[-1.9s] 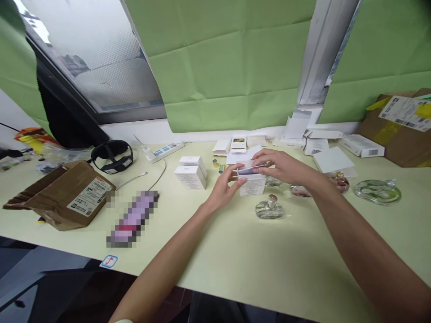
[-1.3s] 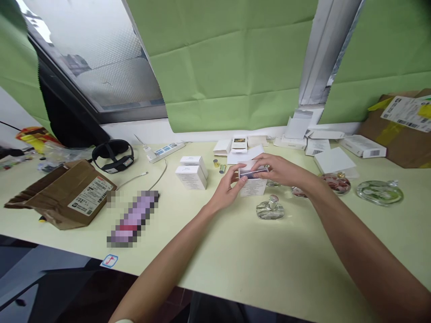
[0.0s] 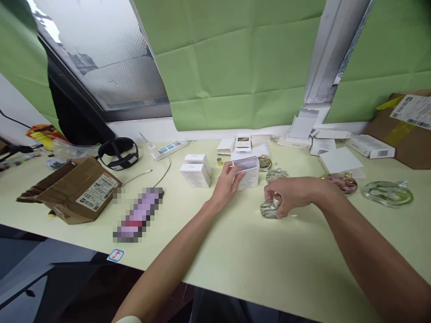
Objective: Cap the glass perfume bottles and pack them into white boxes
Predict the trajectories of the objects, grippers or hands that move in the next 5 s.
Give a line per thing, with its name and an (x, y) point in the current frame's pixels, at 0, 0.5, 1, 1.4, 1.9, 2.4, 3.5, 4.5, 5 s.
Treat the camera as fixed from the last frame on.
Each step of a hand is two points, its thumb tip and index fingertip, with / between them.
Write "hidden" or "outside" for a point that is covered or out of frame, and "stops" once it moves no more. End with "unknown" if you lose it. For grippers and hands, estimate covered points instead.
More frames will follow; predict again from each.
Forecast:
white perfume box with lilac interior: (247, 173) (251, 178) (261, 186) stops
clear glass perfume bottle with rose-gold cap: (271, 208) (272, 191) (261, 170) (260, 170) (258, 171) (257, 172) (255, 172) (256, 174) (258, 175)
left hand: (243, 174)/(244, 173) (248, 178)/(248, 166) (257, 186)/(252, 168) (257, 185)/(251, 166) (257, 186)/(252, 167) (254, 182)/(252, 168) stops
right hand: (280, 216)/(272, 204) (281, 194)/(271, 186) (273, 174)/(263, 166) (269, 174)/(261, 165) (267, 174)/(260, 164) (265, 174)/(261, 167) (259, 161)/(254, 168) (257, 168)/(262, 176) (259, 173)/(260, 182)

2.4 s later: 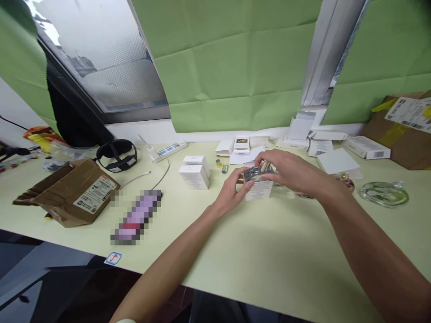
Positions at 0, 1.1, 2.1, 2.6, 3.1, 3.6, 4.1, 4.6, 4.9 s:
left hand: (253, 183)/(251, 170) (252, 181)/(252, 170) (251, 181)/(251, 169) (250, 181)/(251, 169) (249, 184)/(245, 169) (249, 184)/(248, 172) (251, 185)/(252, 174) (252, 182)/(253, 166) (251, 183)/(260, 174)
right hand: (263, 175)/(259, 168) (256, 162)/(252, 169) (256, 170)/(260, 177) (257, 174)/(259, 183) (275, 167)/(268, 167) (274, 172)/(268, 175) (275, 174)/(262, 166) (272, 174)/(262, 162) (269, 178)/(258, 169)

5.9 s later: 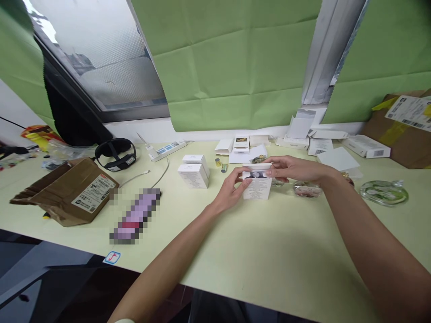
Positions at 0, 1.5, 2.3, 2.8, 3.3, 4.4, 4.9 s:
white perfume box with lilac interior: (257, 184) (257, 186) (262, 186) (260, 184) (236, 144) (198, 149) (198, 149)
left hand: (250, 181)/(252, 171) (248, 180)/(255, 177) (255, 189)/(262, 179) (256, 185)/(265, 177) (230, 136)/(237, 126) (201, 144)/(201, 140) (252, 132)/(253, 129)
right hand: (268, 176)/(258, 172) (264, 180)/(253, 175) (263, 172)/(255, 168) (264, 175)/(256, 164) (336, 130)/(323, 125) (392, 128)/(389, 124) (346, 153)/(352, 148)

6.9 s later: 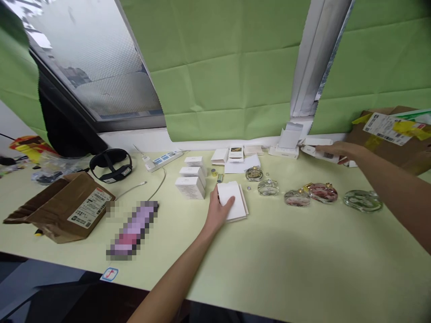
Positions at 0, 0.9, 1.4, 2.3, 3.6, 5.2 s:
plain white cardboard insert: (232, 201) (216, 181) stops
white box with green flower picture: (321, 153) (265, 194) (259, 206) (269, 193) (268, 193) (240, 224)
left hand: (233, 197)/(219, 184) (242, 186)/(245, 175) (252, 197)/(246, 185) (270, 222)/(266, 196) (266, 219)/(267, 201) (228, 238)/(234, 222)
right hand: (313, 148)/(324, 149) (292, 195)/(267, 198) (278, 227)/(268, 206) (280, 215)/(276, 198) (282, 215)/(275, 202) unknown

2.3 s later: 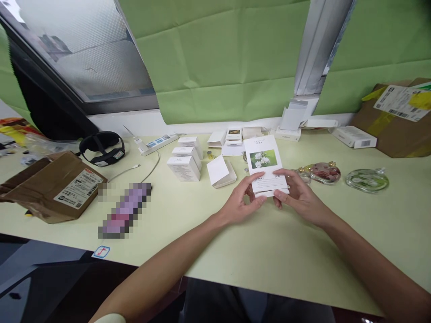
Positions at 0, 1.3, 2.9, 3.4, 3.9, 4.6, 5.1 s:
white box with green flower picture: (265, 166) (265, 166) (232, 198) (227, 200) (214, 182) stops
oval pale green glass perfume bottle: (367, 180) (367, 180) (367, 180) (385, 179) (279, 217) (264, 203) (269, 198)
left hand: (265, 200)/(263, 174) (261, 197)/(263, 179) (220, 216)/(227, 201) (236, 225)/(242, 204) (266, 230)/(274, 192) (272, 215)/(264, 196) (258, 198)/(252, 183)

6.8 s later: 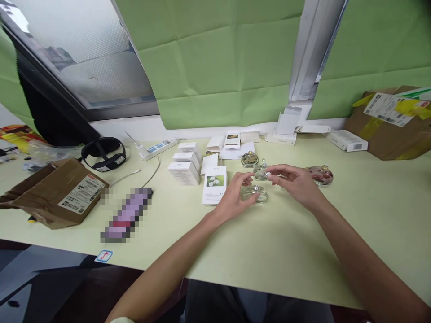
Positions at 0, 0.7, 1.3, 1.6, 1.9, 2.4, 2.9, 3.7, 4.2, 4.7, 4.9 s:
small clear bottle cap: (268, 175) (256, 186) (258, 190) (257, 189) (256, 188) (256, 189) (253, 186) hidden hidden hidden (249, 185)
left hand: (259, 194)/(257, 175) (260, 198)/(258, 176) (260, 196)/(263, 184) (257, 194)/(262, 187) (255, 189)/(261, 185) (258, 192)/(262, 186) (253, 188)/(257, 183) (252, 190)/(253, 175) (250, 191)/(257, 176) (252, 194)/(252, 172) (243, 160)/(243, 150)
right hand: (270, 177)/(266, 172) (263, 188)/(255, 188) (257, 215)/(249, 188) (256, 216)/(250, 192) (248, 212)/(249, 191) (246, 208)/(252, 191) (249, 209)/(253, 173) (254, 195)/(246, 183) (255, 194)/(247, 184) (256, 195)/(246, 184) (255, 198)/(254, 174)

